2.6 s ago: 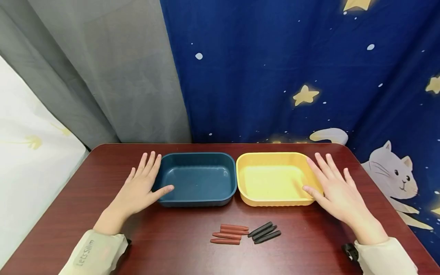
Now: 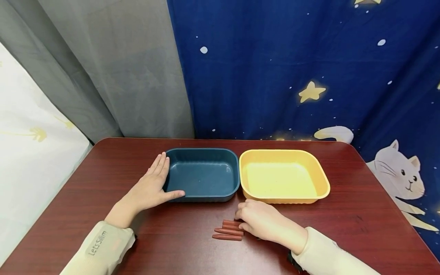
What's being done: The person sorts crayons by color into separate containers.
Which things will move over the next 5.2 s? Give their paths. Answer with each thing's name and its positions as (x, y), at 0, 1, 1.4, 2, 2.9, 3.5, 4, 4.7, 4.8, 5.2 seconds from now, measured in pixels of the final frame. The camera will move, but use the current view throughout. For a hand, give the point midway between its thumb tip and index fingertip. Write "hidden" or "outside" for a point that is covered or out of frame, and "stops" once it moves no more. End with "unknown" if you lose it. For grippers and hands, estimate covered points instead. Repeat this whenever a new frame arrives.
reddish-brown crayon: (233, 223) (230, 223) (220, 223) (206, 208) (198, 184) (198, 187) (201, 191) (207, 193) (209, 193) (213, 194)
right hand: (235, 225) (231, 226) (221, 226) (207, 212) (198, 188) (198, 190) (200, 192) (205, 189) (207, 189) (224, 182)

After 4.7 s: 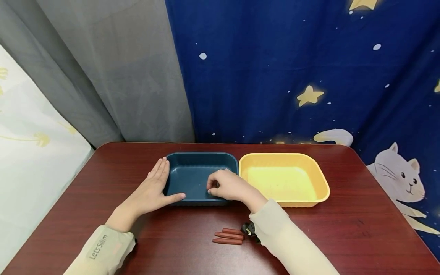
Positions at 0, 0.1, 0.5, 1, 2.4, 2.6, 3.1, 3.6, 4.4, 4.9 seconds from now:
reddish-brown crayon: (234, 231) (234, 231) (234, 231) (234, 231) (230, 229) (230, 229) (230, 229) (226, 229) (212, 216) (207, 197)
right hand: (204, 192) (206, 192) (223, 185) (226, 202) (227, 232) (227, 232) (227, 233) (225, 232) (209, 218) (203, 199)

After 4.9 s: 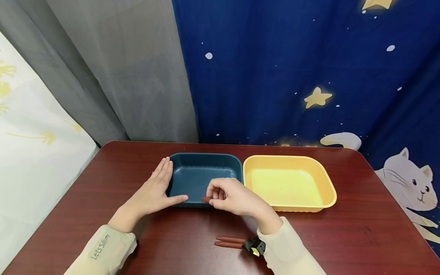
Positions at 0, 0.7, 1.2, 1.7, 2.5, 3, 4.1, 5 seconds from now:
reddish-brown crayon: (231, 239) (231, 239) (231, 239) (231, 239) (231, 239) (226, 239) (224, 241) (207, 219)
right hand: (205, 202) (200, 193) (202, 196) (215, 191) (224, 226) (224, 241) (221, 242) (204, 220)

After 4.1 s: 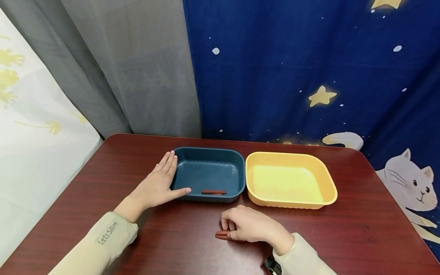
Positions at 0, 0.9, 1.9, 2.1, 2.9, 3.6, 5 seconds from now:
reddish-brown crayon: (226, 234) (210, 212) (206, 183) (205, 184) (207, 187) stops
right hand: (223, 235) (207, 214) (201, 185) (201, 185) (204, 188) (204, 186) (222, 221)

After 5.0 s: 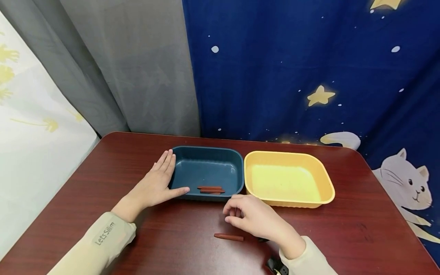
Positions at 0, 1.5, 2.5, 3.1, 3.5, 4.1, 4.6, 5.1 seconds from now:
reddish-brown crayon: (229, 237) (226, 237) (216, 227) (208, 205) (209, 191) (205, 180) (206, 181) (207, 185)
right hand: (221, 220) (226, 239) (215, 229) (209, 207) (207, 194) (203, 183) (203, 183) (204, 186)

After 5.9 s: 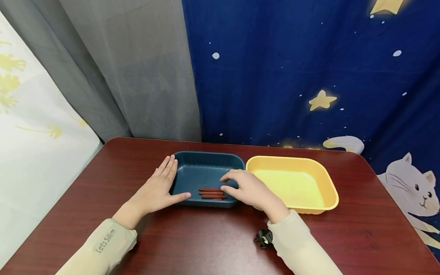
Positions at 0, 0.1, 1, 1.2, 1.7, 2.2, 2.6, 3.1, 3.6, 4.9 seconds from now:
right hand: (217, 186) (221, 186) (297, 182) (306, 184) (312, 185) stops

